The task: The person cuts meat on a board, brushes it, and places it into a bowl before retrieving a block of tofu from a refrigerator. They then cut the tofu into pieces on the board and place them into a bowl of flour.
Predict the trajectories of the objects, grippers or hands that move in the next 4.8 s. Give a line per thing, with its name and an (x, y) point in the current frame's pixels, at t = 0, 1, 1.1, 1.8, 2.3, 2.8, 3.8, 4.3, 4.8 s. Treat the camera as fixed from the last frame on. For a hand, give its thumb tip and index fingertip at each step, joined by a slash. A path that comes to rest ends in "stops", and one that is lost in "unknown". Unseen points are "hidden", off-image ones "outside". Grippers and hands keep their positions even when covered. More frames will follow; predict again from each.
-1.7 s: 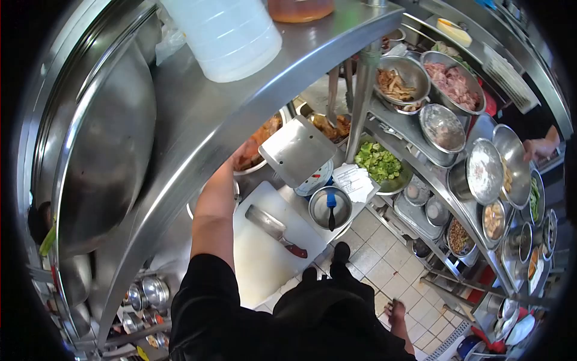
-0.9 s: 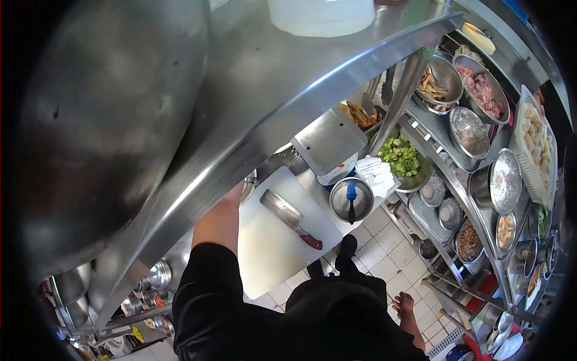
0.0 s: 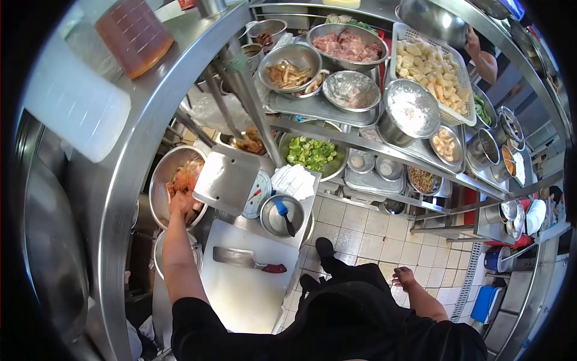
cleaver with red handle: (245, 259) (241, 258) (242, 256) (288, 261) (288, 258) (273, 254) (259, 271) (255, 273) (267, 283)
shorter piece of roast pork belly: (185, 179) (242, 291) (233, 295) stops
longer piece of roast pork belly: hidden hidden hidden (184, 196) (256, 274) (257, 287) stops
left hand: (196, 190)/(184, 195) (233, 289)/(230, 287) (209, 276)/(198, 274) (182, 192)/(184, 190) (247, 271)/(251, 265) (272, 289)/(251, 284) (269, 285)/(256, 280) (269, 290)/(253, 287) (270, 289)/(257, 284)
right hand: (396, 270)/(396, 270) (273, 277)/(263, 267) (272, 271)/(262, 262) (310, 273)/(304, 263) (302, 274)/(303, 273) (296, 269)/(294, 260) (282, 286)/(279, 280) (281, 291)/(279, 284) (293, 299)/(288, 291)

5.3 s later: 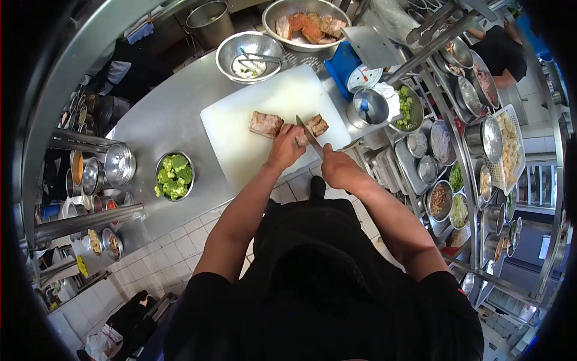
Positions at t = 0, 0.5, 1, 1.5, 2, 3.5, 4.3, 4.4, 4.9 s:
cleaver with red handle: (312, 140) (324, 116) (327, 124) (316, 111) (288, 125) (266, 133) (258, 139) stops
shorter piece of roast pork belly: (266, 125) (266, 125) (266, 125) (266, 125) (268, 135) (274, 140) stops
left hand: (304, 147)/(303, 132) (311, 143)/(307, 123) (320, 135)/(315, 121) (318, 140)/(317, 120) (272, 157)/(257, 143) (273, 158)/(266, 140) (273, 156)/(264, 143) stops
right hand: (331, 161)/(331, 155) (336, 146)/(341, 139) (345, 145)/(346, 137) (335, 139)/(337, 132) (305, 149)/(309, 141) (289, 156)/(289, 146) (282, 159)/(283, 154) (283, 158)/(281, 150) (289, 161)/(289, 150)

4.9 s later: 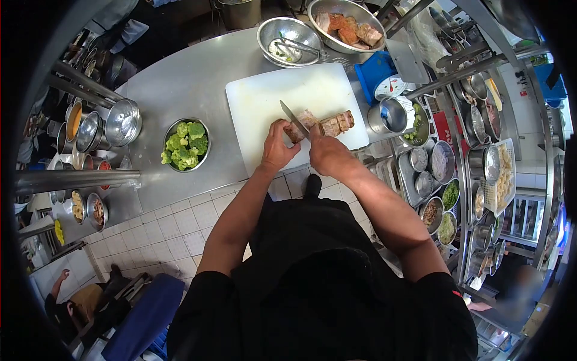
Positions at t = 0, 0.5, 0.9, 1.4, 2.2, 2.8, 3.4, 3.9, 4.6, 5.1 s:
cleaver with red handle: (297, 122) (299, 127) (303, 134) (304, 136) (302, 107) (306, 116) (336, 99) (334, 89) stops
shorter piece of roast pork belly: (301, 125) (302, 126) (303, 126) (302, 126) (308, 124) (309, 126) (314, 125) (288, 116) (371, 119) (372, 130)
blue basting brush with black handle: (385, 117) (385, 117) (385, 117) (385, 117) (385, 117) (385, 117) (385, 117) (386, 115) (402, 121) (406, 110)
left hand: (298, 142)/(289, 125) (299, 143)/(294, 128) (300, 145)/(295, 129) (300, 147)/(296, 132) (311, 135)/(307, 118) (313, 135)/(309, 120) (317, 138)/(320, 116) (296, 100)/(289, 102) (364, 97)/(378, 107) (368, 110)/(378, 118)
right hand: (321, 149)/(321, 138) (324, 152)/(324, 140) (326, 157)/(324, 145) (327, 161)/(327, 156) (324, 132)/(326, 125) (329, 143)/(325, 135) (359, 123)/(359, 114) (391, 124)/(393, 123) (418, 125)/(411, 122) (418, 114)/(414, 110)

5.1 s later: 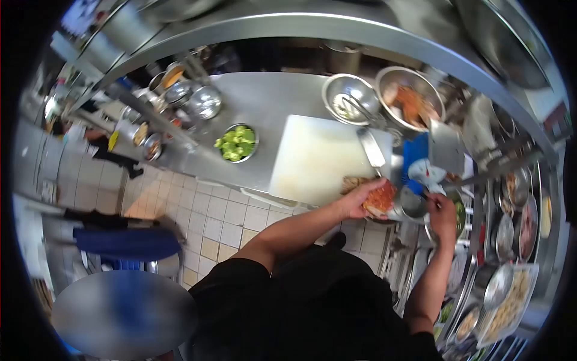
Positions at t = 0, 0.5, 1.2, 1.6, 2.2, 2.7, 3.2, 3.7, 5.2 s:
shorter piece of roast pork belly: (380, 199) (203, 100) hidden hidden (204, 99) (204, 99) (204, 99) (210, 100) hidden
longer piece of roast pork belly: (354, 185) (354, 185) (368, 187) (366, 183) (381, 174) (379, 181) (307, 145) (253, 139) (140, 168)
blue basting brush with black handle: (422, 192) (418, 198) hidden hidden (403, 187) (407, 177) (388, 195) hidden hidden
small steel bowl: (205, 103) (205, 103) (205, 103) (205, 103) (205, 103) (205, 103) (205, 103) (208, 103) (167, 166)
left hand: (382, 178)/(392, 190) (206, 92)/(204, 95) (356, 207)/(377, 184) (365, 193)/(377, 179) (385, 155)/(395, 170) (386, 162)/(393, 176) (305, 124)/(323, 135) (193, 105)/(188, 105) (158, 172)/(161, 172)
right hand: (433, 200)/(431, 196) (424, 210)/(425, 206) (417, 211)/(417, 211) (415, 200)/(415, 200) (412, 204)/(409, 198) (414, 196)/(414, 189) (297, 161)/(313, 123) (254, 145)/(268, 127) (138, 172)/(150, 159)

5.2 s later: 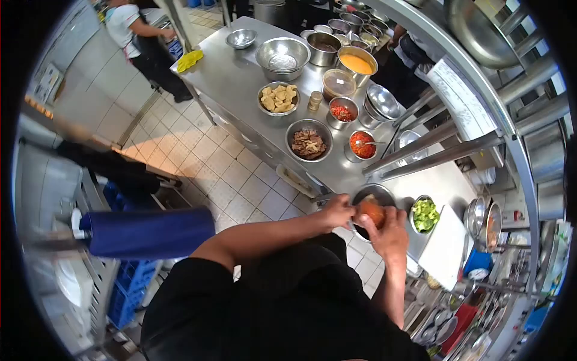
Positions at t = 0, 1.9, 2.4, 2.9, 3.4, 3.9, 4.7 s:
longer piece of roast pork belly: (370, 212) (242, 56) stops
small steel bowl: (372, 209) (244, 57) stops
shallow steel bowl: (241, 39) (239, 29) (268, 56) (327, 122) (374, 220) (384, 210) (399, 192)
pinch of ginger strips: hidden hidden hidden hidden (367, 217) (381, 210) (394, 195)
steel bowl of chopped brown meat: (308, 141) (308, 141) (308, 141) (308, 141) (308, 141) (324, 137) (369, 225)
left hand: (357, 209)/(357, 209) (222, 33)/(220, 33) unknown

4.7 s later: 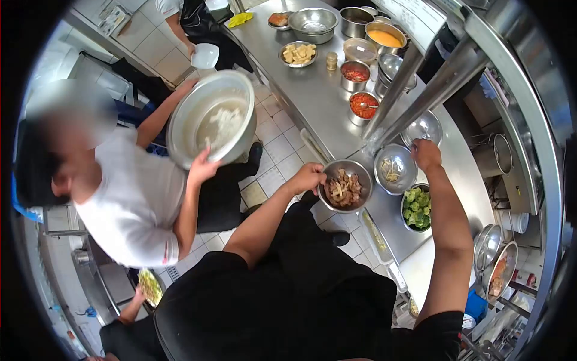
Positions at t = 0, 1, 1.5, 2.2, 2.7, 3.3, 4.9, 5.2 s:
steel bowl of chopped brown meat: (344, 186) (397, 245) (412, 237) stops
empty steel bowl: (421, 129) (454, 129) (418, 327) (427, 322) (445, 284) (445, 284) (445, 284) hidden
white plate: hidden hidden hidden hidden hidden hidden (356, 235) (477, 175)
left hand: (326, 179)/(325, 181) (386, 235)/(383, 233) (402, 236)/(402, 226) (399, 324)/(394, 315) (256, 251)/(246, 244) (251, 166)/(249, 164) (214, 177)/(219, 175) (249, 179)/(250, 180)
right hand: (415, 148)/(415, 147) (465, 148)/(469, 142) (394, 337)/(400, 338) (411, 338)/(419, 338) (387, 285)/(390, 278) (306, 123)/(308, 125) (354, 236)/(357, 225) (481, 200)/(483, 201)

